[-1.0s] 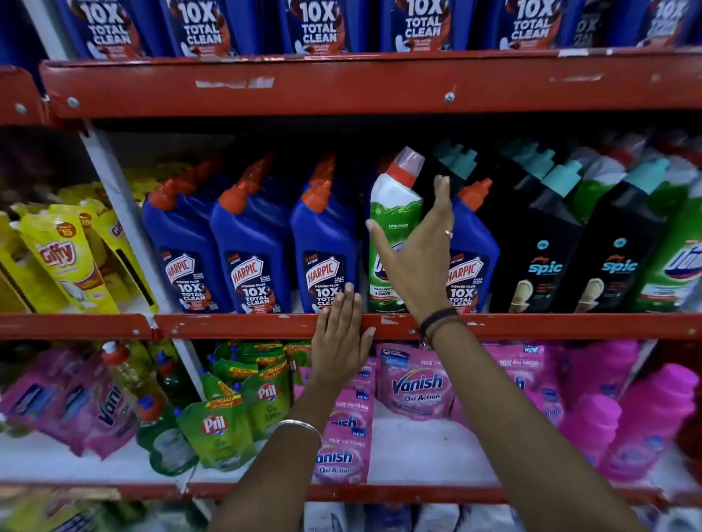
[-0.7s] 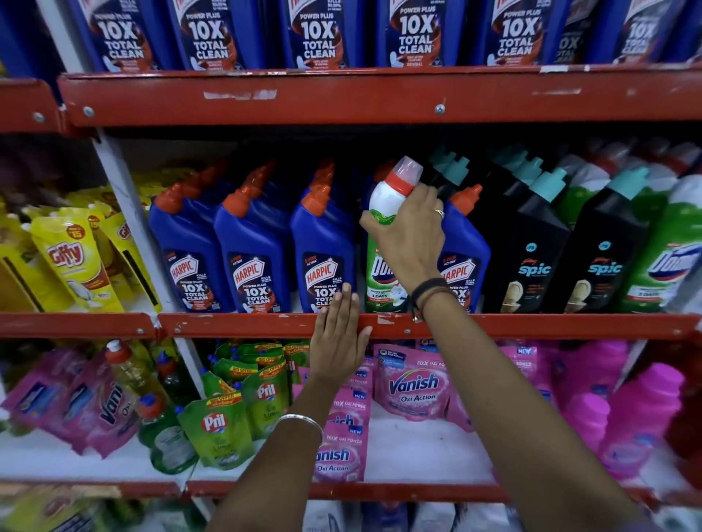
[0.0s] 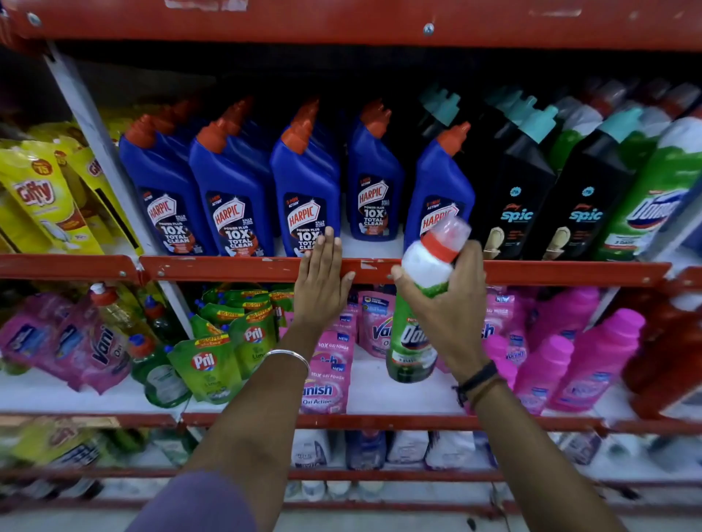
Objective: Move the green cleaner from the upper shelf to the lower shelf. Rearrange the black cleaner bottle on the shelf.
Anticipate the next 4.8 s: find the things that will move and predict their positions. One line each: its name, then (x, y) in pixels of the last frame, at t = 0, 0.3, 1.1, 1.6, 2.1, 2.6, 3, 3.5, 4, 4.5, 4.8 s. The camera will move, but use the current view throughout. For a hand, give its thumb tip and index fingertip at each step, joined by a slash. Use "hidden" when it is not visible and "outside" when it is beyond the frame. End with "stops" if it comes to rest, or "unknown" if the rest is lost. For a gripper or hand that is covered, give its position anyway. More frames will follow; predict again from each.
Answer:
green Domex cleaner bottle: (422, 302) (411, 348) (407, 364) stops
blue Harpic cleaner bottle: (441, 197) (441, 197) (441, 197) (441, 197) (420, 196) (378, 194) (369, 195) (371, 195) (380, 200) stops
black Spic cleaner bottle: (584, 193) (584, 193) (584, 193) (584, 193) (584, 193) (584, 193) (584, 193) (584, 193) (580, 194) (606, 183) (617, 158)
right hand: (395, 266)/(437, 254) (389, 324)/(420, 307) (387, 350)/(420, 334) (408, 202)/(477, 172) (399, 180)/(439, 164) (359, 176)/(398, 165) (348, 177)/(386, 163) (340, 180)/(395, 154) (578, 131)/(648, 129) (580, 152)/(629, 156) (602, 92)/(655, 106)

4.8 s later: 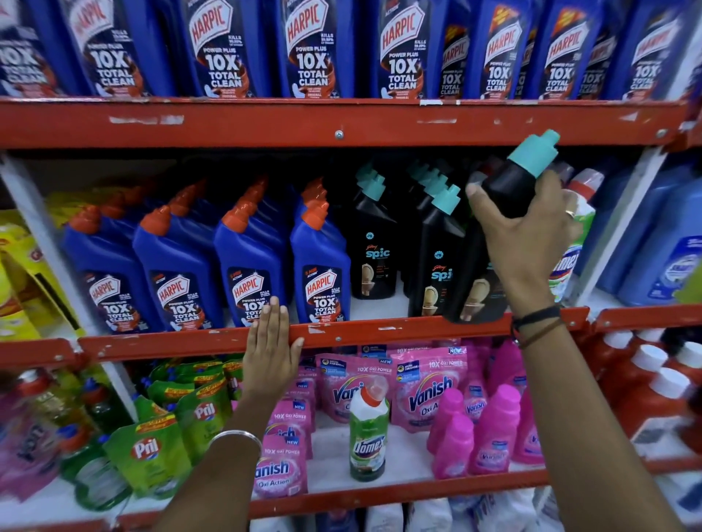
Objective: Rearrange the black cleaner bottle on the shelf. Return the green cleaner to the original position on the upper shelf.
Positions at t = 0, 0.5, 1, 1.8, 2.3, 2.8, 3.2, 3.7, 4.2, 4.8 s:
green Domex cleaner bottle: (369, 432) (369, 432) (369, 432) (369, 432) (375, 426) (481, 302) (515, 230) (501, 243) stops
black Spic cleaner bottle: (499, 230) (383, 242) (375, 258) stops
left hand: (298, 334)/(276, 302) (295, 334)/(274, 301) (295, 334)/(274, 301) (295, 335)/(274, 303) (295, 334)/(274, 302) (298, 337)/(276, 304) (298, 334)/(275, 303) (300, 334)/(275, 305) (338, 305)/(313, 276) (354, 298)/(311, 259)
right hand: (474, 182)/(519, 190) (354, 201)/(391, 208) (352, 218)/(384, 225) (343, 399)/(396, 372) (349, 423)/(386, 394) (457, 282)/(509, 270) (490, 212)/(550, 199) (481, 231)/(535, 220) (427, 279)/(478, 257) (406, 296)/(473, 265)

